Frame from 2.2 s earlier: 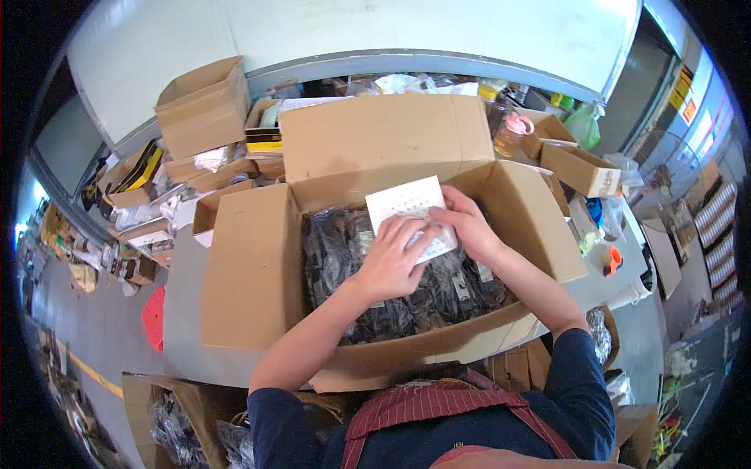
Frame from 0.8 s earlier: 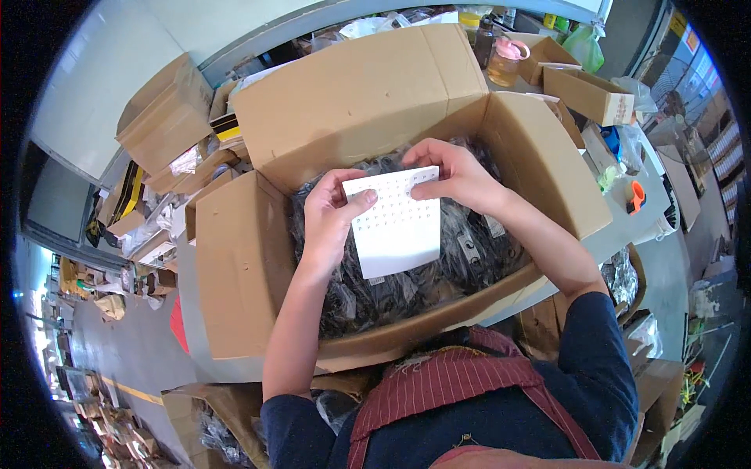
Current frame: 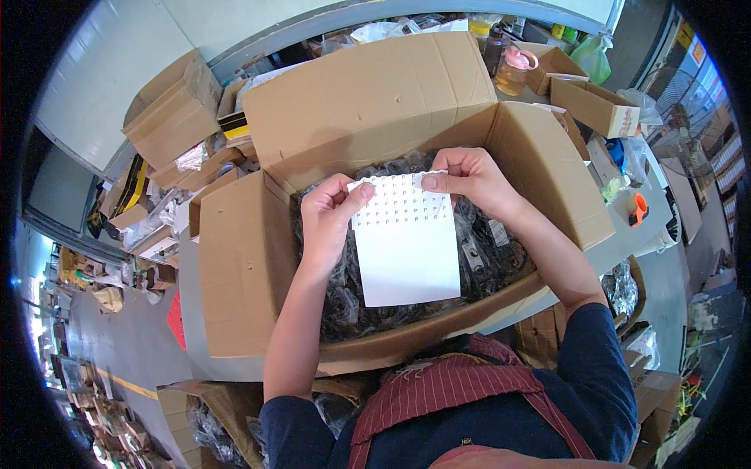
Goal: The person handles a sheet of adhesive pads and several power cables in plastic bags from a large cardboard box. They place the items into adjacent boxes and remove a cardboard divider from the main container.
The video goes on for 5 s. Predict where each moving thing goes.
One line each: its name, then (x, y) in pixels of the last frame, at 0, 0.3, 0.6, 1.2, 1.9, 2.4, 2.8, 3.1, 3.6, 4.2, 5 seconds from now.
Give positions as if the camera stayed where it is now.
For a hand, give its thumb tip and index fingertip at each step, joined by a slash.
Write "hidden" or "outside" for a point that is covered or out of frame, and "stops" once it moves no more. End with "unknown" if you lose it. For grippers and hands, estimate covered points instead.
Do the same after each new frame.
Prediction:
white sheet of round stickers: (406, 239) (409, 239) (401, 231) (418, 243) (398, 240) (407, 238) (417, 245) (420, 247) (423, 247) (448, 255) (448, 255)
left hand: (369, 190)/(365, 197) (378, 192)/(374, 198) (376, 193)/(370, 200) (383, 197)/(380, 205) (375, 194)/(375, 197) (377, 192)/(375, 198) (393, 201)/(389, 206) (395, 202)/(391, 207) (390, 200)/(390, 203) (327, 217)/(307, 212) (306, 192)/(296, 180)
right hand: (426, 187)/(433, 189) (426, 191)/(425, 185) (433, 181)/(429, 168) (433, 196)/(423, 185) (431, 214)/(425, 206) (436, 180)/(430, 174) (432, 195)/(412, 171) (433, 195)/(409, 175) (429, 198)/(406, 177) (438, 183)/(423, 145) (447, 163)/(439, 123)

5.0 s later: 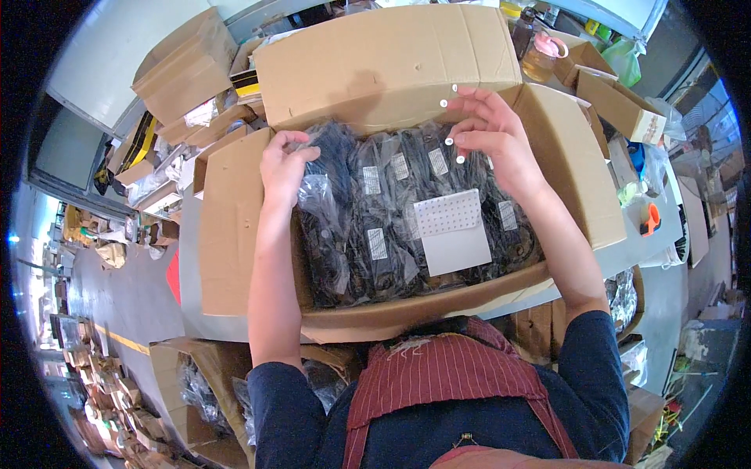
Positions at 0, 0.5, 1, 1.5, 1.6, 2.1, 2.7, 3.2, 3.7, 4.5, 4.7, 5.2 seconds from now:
black power cable in plastic bag: (325, 182) (353, 141) (377, 175) (367, 177) (369, 173) (364, 169) (319, 188) (367, 243) (375, 250) (375, 250) (376, 252) (378, 258)
left hand: (315, 151)/(306, 138) (300, 133)/(303, 128) (389, 192)/(398, 184) (402, 230)/(425, 221) (399, 216)/(419, 202) (393, 205)/(404, 190) (267, 119)/(285, 119) (410, 170)/(399, 196) (423, 182)/(410, 202) (423, 181)/(410, 203) (426, 182)/(413, 203) (427, 189)/(418, 216)
right hand: (464, 135)/(461, 93) (493, 108)/(494, 72) (488, 112)/(489, 77) (474, 120)/(475, 87) (473, 121)/(475, 87) (465, 132)/(464, 97) (470, 131)/(462, 91) (455, 148)/(453, 100) (442, 156)/(434, 124) (442, 162)/(431, 131) (440, 164)/(420, 141) (447, 150)/(454, 103)

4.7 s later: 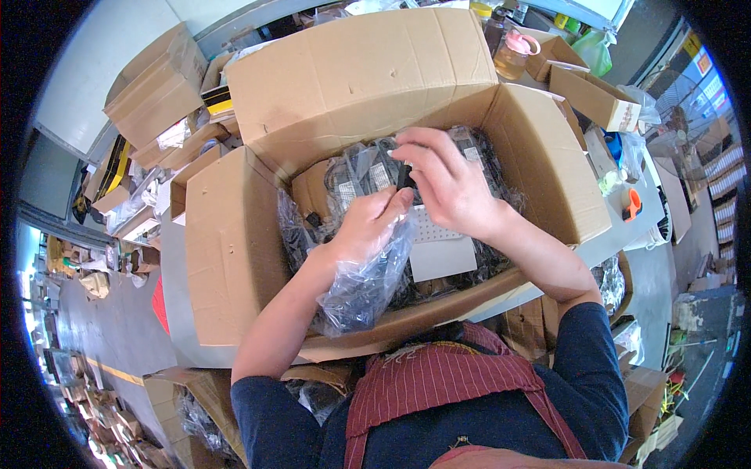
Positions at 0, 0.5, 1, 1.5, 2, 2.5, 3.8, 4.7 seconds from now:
black power cable in plastic bag: (365, 270) (368, 275) (364, 277) (292, 277) (154, 403) hidden hidden hidden
black power cable in plastic bag: (297, 236) (297, 236) (297, 236) (297, 236) (297, 236) (297, 236) (309, 242) (362, 224)
left hand: (409, 193)/(396, 215) (411, 201)/(403, 228) (410, 200)/(396, 229) (190, 199)/(233, 222) (131, 430)/(128, 417) (148, 374)/(140, 369) (261, 208)/(241, 152) (350, 179)/(337, 178)
right hand: (423, 174)/(402, 152) (428, 159)/(433, 110) (440, 148)/(439, 105) (447, 147)/(438, 114) (428, 179)/(404, 147) (427, 174)/(413, 135) (431, 141)/(431, 100) (435, 139)/(427, 102)

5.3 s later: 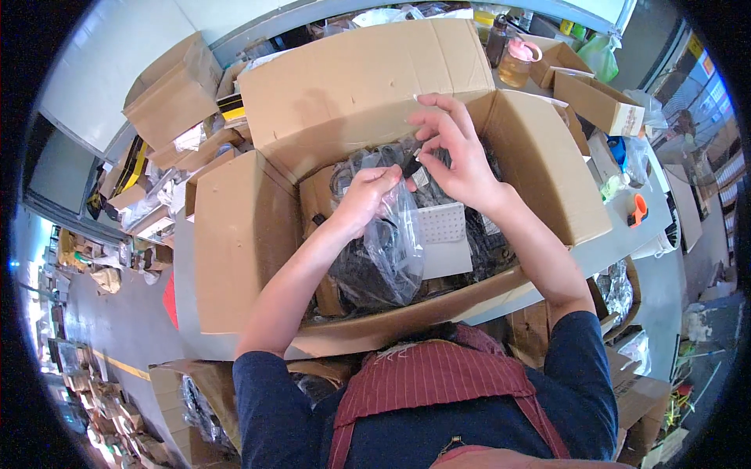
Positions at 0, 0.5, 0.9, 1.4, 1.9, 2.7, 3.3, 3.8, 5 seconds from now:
black power cable in plastic bag: (385, 244) (394, 243) (398, 245) (402, 243) (405, 241) (410, 241) (399, 233) (174, 277) hidden
left hand: (398, 169)/(410, 187) (402, 169)/(413, 186) (403, 168)/(415, 187) (404, 167)/(417, 186) (405, 169)/(416, 187) (407, 173)/(420, 193) (393, 156)/(409, 173) (92, 300)/(96, 280) (330, 221)/(320, 222)
right hand: (431, 155)/(414, 122) (437, 158)/(414, 132) (431, 159)/(412, 132) (429, 162)/(413, 134) (430, 161)/(412, 140) (429, 156)/(431, 116) (464, 127)/(458, 92) (450, 139)/(443, 102) (438, 144)/(436, 111)

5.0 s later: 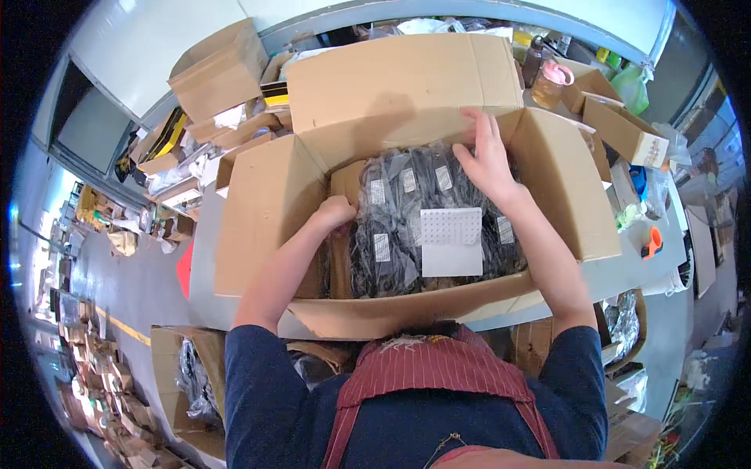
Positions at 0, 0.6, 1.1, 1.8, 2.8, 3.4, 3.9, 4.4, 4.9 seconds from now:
black power cable in plastic bag: (383, 252) (385, 228) (384, 217) (393, 250) (387, 255) (383, 263) (382, 262) (250, 247) hidden
left hand: (355, 209)/(345, 210) (381, 164)/(377, 167) (300, 136)/(312, 148) (376, 150)/(373, 166) (375, 149)/(375, 165) (383, 158)/(380, 176) (375, 158)/(372, 178) (149, 215)/(169, 214) (164, 338)/(167, 339)
right hand: (466, 148)/(468, 118) (473, 133)/(481, 98) (462, 139)/(464, 107) (422, 157)/(419, 130) (398, 149)/(385, 128) (409, 151)/(411, 123) (411, 145)/(414, 112) (442, 133)/(437, 120) (420, 161)/(411, 156)

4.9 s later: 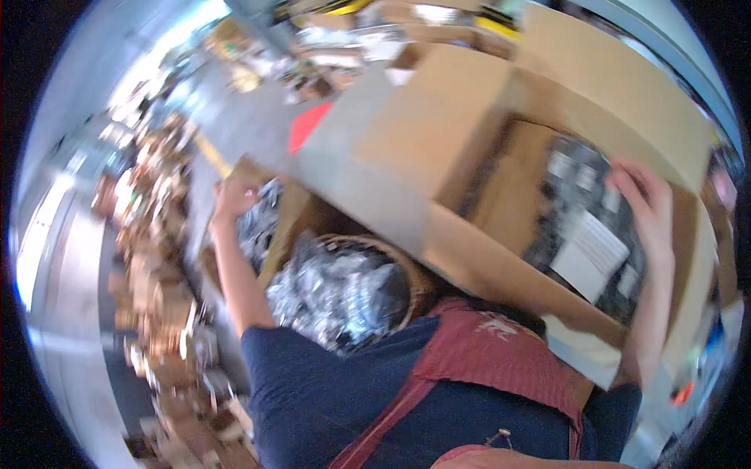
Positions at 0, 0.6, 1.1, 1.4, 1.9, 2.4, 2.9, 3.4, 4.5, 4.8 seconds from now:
black power cable in plastic bag: (560, 166) (547, 169) (520, 179) (519, 162) (583, 240) (577, 241) (556, 214) (551, 207) (549, 211) (555, 190)
left hand: (253, 179)/(255, 181) (553, 163)/(547, 133) (516, 166)/(535, 150) (513, 205)/(532, 197) (586, 157)/(582, 177) (588, 197)/(580, 194) (577, 191)/(559, 175) (574, 191)/(560, 172) (574, 188)/(560, 175) (565, 142)/(550, 135)
right hand: (621, 175)/(614, 164) (637, 154)/(651, 138) (643, 154)/(662, 132) (638, 156)/(649, 134) (641, 164)/(638, 161) (625, 169)/(622, 169) (595, 183)/(597, 182) (589, 182)/(595, 179) (603, 169)/(616, 183) (625, 162)/(632, 174)

